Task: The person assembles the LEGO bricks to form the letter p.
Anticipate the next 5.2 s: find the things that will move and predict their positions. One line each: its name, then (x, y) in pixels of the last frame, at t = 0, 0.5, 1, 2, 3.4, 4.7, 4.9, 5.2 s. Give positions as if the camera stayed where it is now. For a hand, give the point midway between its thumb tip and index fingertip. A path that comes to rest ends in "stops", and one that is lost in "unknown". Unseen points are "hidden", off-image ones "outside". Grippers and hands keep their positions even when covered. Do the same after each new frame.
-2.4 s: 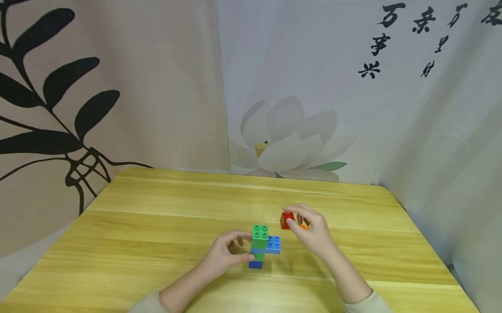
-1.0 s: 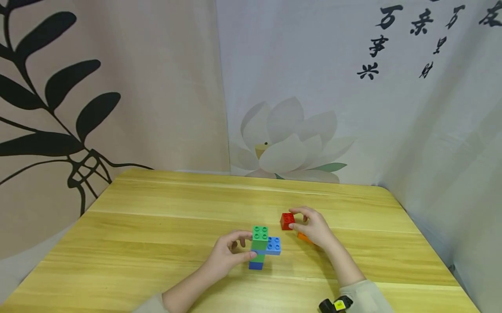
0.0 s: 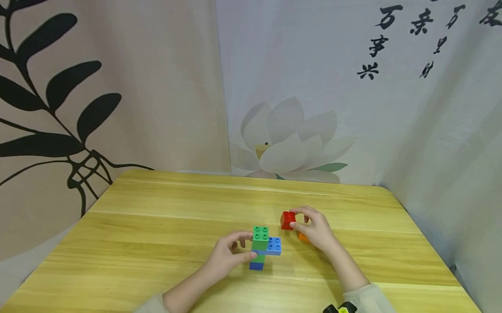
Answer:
red square brick: (288, 220) (286, 223) (289, 226) (287, 235) (282, 239) stops
right hand: (285, 218) (283, 220) (287, 223) (287, 232) (280, 235) stops

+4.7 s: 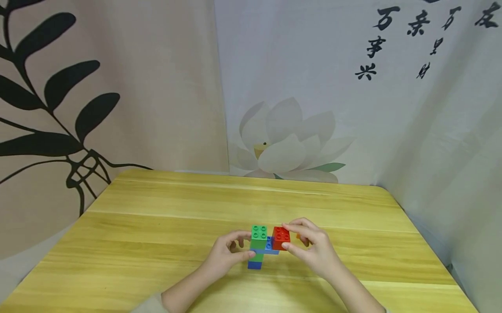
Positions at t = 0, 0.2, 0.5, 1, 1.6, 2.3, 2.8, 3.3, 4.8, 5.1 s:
orange flat brick: (299, 237) (299, 237) (299, 237) (299, 237) (299, 237) (299, 237) (299, 237) (305, 235) (299, 224) (298, 222)
right hand: (277, 235) (278, 235) (276, 235) (286, 231) (300, 224) (306, 227) (304, 232) (303, 234) (302, 220) (303, 218)

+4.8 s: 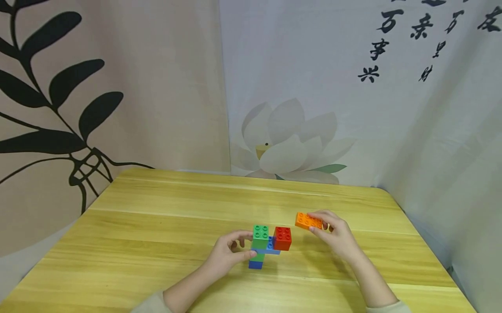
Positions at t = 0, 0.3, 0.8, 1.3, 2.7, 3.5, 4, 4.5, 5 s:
orange flat brick: (309, 222) (310, 219) (307, 219) (301, 221) (273, 227) stops
right hand: (304, 221) (305, 219) (302, 218) (296, 221) (266, 225) (264, 229) stops

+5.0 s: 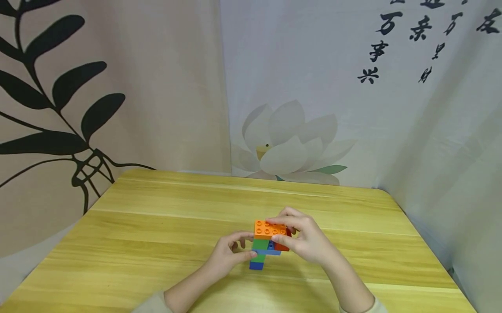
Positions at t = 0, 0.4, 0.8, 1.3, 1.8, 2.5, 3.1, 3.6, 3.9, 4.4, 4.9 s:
red square brick: (283, 243) (283, 243) (283, 243) (283, 243) (283, 243) (283, 243) (284, 241) (284, 240) (284, 238) (285, 231) (282, 226)
orange flat brick: (271, 230) (271, 230) (270, 229) (270, 230) (270, 230) (269, 230) (270, 229) (271, 229) (271, 227) (271, 216) (270, 212)
left hand: (253, 244) (253, 244) (253, 244) (253, 244) (254, 244) (253, 243) (253, 243) (252, 244) (252, 243) (253, 238) (252, 232)
right hand: (263, 229) (264, 230) (262, 229) (263, 229) (264, 229) (269, 232) (280, 237) (279, 236) (280, 234) (280, 223) (278, 218)

